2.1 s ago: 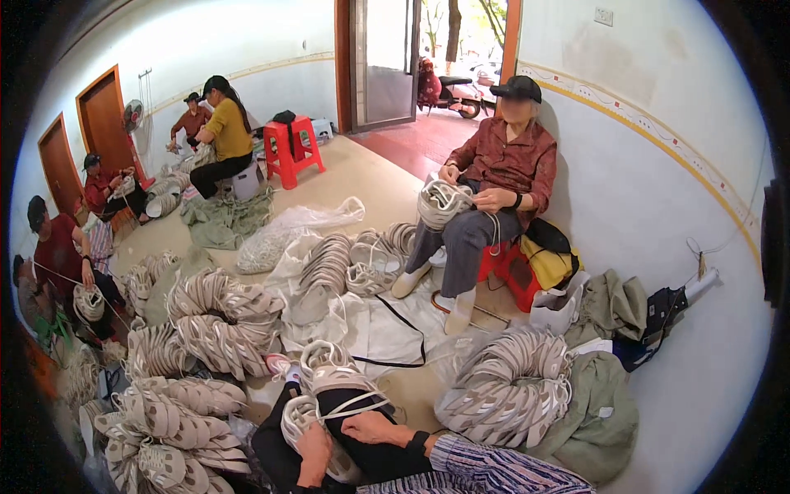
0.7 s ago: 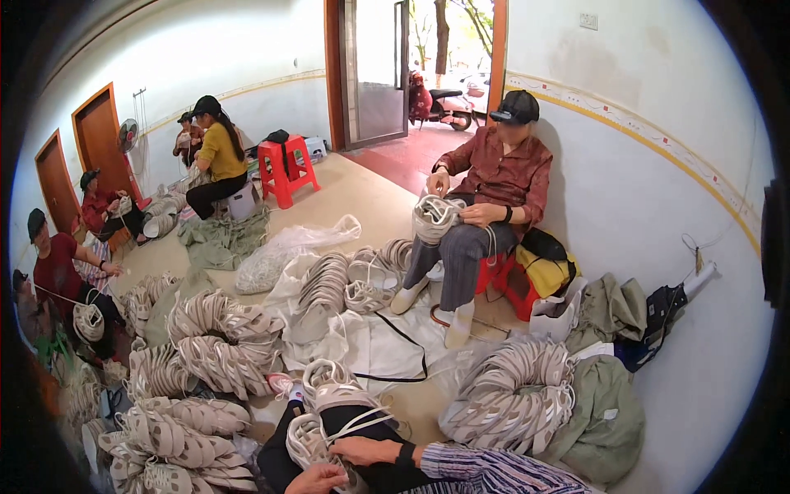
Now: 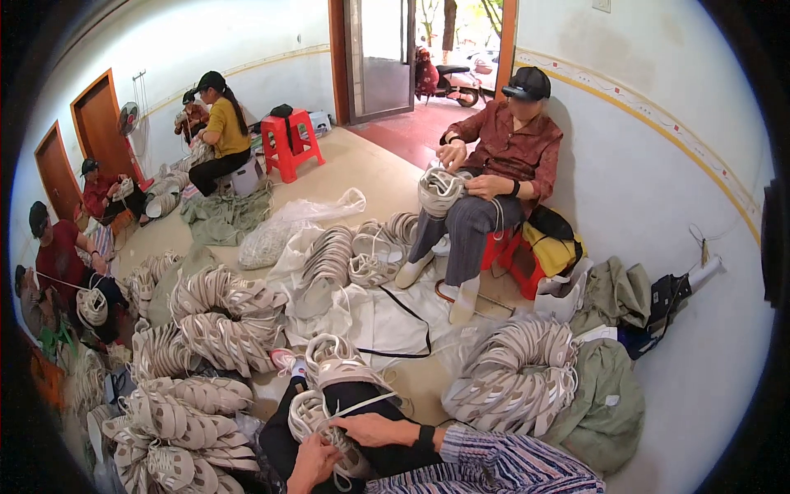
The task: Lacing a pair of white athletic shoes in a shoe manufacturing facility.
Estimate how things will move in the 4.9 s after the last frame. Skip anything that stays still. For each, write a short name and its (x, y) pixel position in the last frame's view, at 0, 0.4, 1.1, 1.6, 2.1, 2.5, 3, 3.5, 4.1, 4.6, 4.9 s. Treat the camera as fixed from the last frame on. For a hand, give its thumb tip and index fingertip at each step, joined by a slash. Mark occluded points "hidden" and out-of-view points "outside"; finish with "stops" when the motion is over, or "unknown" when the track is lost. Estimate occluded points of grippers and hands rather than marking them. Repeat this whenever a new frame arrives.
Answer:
white shoelace: (349, 410) (370, 463) (345, 415) (352, 412) (348, 411) (339, 418) (347, 412) (339, 421) (354, 450) (329, 432) (337, 428)
left hand: (342, 453)/(337, 454) (365, 493)/(374, 492) (318, 435)/(315, 433) (333, 439)/(326, 437) (326, 460)/(321, 456) (320, 433)/(327, 442) (351, 448)/(345, 448) (321, 433)/(320, 440) (370, 471)/(371, 471) (330, 444)/(330, 438) (333, 447)/(334, 442)
right hand: (349, 438)/(333, 429) (378, 449)/(384, 449) (377, 406)/(374, 405) (336, 430)/(333, 426) (321, 435)/(323, 429) (334, 443)/(333, 439) (319, 438)/(330, 434) (342, 480)/(344, 474) (328, 441)/(337, 440) (344, 475)/(353, 479) (350, 422)/(353, 421)

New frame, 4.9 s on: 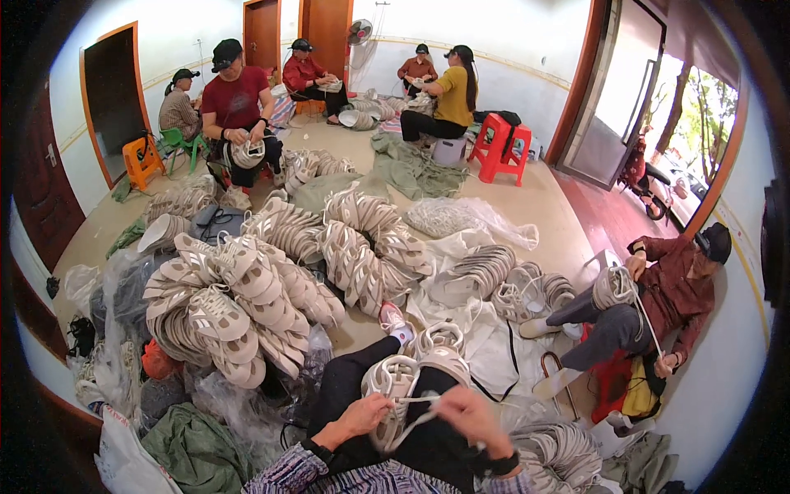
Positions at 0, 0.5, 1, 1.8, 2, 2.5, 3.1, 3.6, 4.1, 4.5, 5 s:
white and beige sneaker upper: (389, 398) (388, 395) (389, 394) (389, 388) (387, 393) (389, 388) (384, 392) (386, 393) (392, 381) (389, 388) (392, 388)
white shoelace: (413, 401) (417, 394) (421, 395) (420, 394) (421, 394) (420, 393) (414, 394) (414, 395) (424, 392) (420, 398) (407, 419)
left hand: (387, 411)/(390, 407) (385, 410)/(390, 403) (393, 394)/(392, 388) (389, 398)/(387, 397) (390, 398)/(388, 395) (395, 400)/(386, 398) (388, 405)/(379, 403) (380, 418)/(377, 415) (395, 406)/(386, 402) (403, 436)/(397, 433) (395, 443)/(395, 439)
right hand: (440, 406)/(441, 407) (544, 316)/(544, 297) (424, 412)/(421, 409) (406, 401)/(405, 395) (405, 403)/(405, 397) (400, 405)/(399, 397) (395, 406)/(392, 400) (390, 407)/(385, 397) (388, 428)/(389, 418) (414, 414)/(408, 400) (411, 407)/(403, 405)

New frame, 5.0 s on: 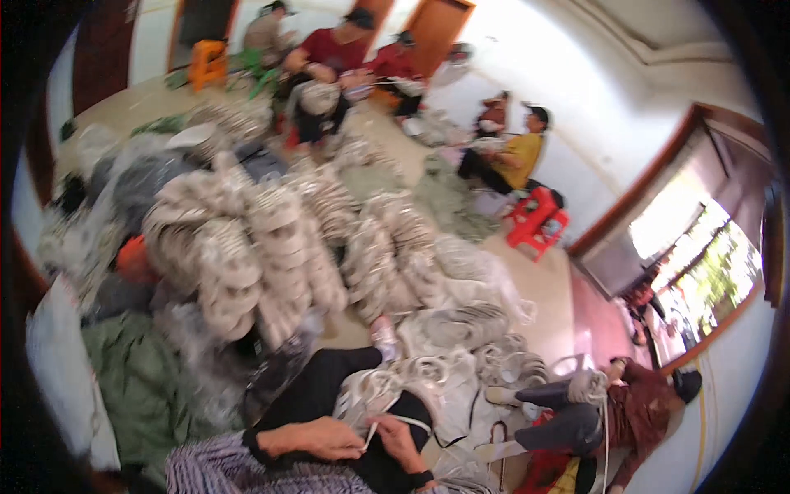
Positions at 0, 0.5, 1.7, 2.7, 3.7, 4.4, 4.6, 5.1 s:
white shoelace: (370, 436) (358, 453) (322, 389) stops
left hand: (357, 457)/(356, 452) (363, 481)/(362, 473) (239, 256)/(250, 242) (252, 291)/(260, 279) (298, 317)/(308, 306) (429, 371)/(440, 359) (420, 361)/(430, 349) (367, 365)/(376, 352)
right hand: (375, 425)/(369, 421) (370, 445)/(362, 439) (385, 441)/(380, 446) (386, 440)/(381, 444) stops

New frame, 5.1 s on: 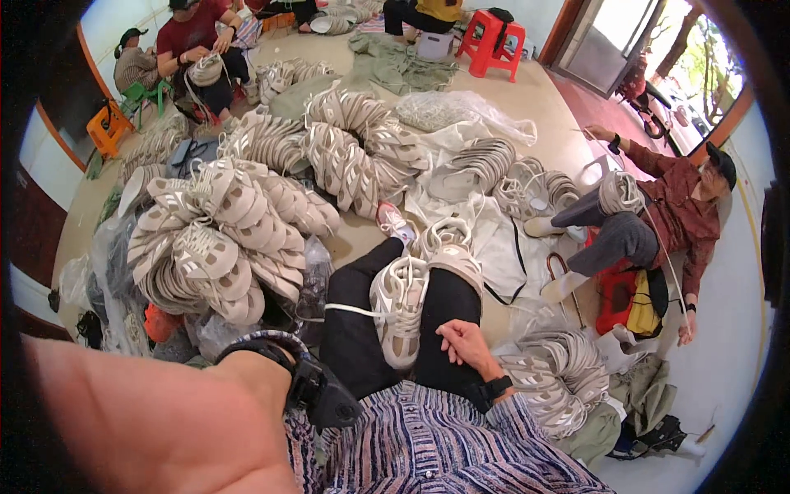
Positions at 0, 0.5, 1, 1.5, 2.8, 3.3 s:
white shoelace: (358, 311) (358, 311) (361, 314) (363, 313) (355, 313) (340, 320)
left hand: (337, 283)/(335, 264) (321, 239)/(318, 220) (366, 324)/(367, 307) (358, 323)/(362, 309) (345, 309)/(331, 289) (328, 389)/(325, 402)

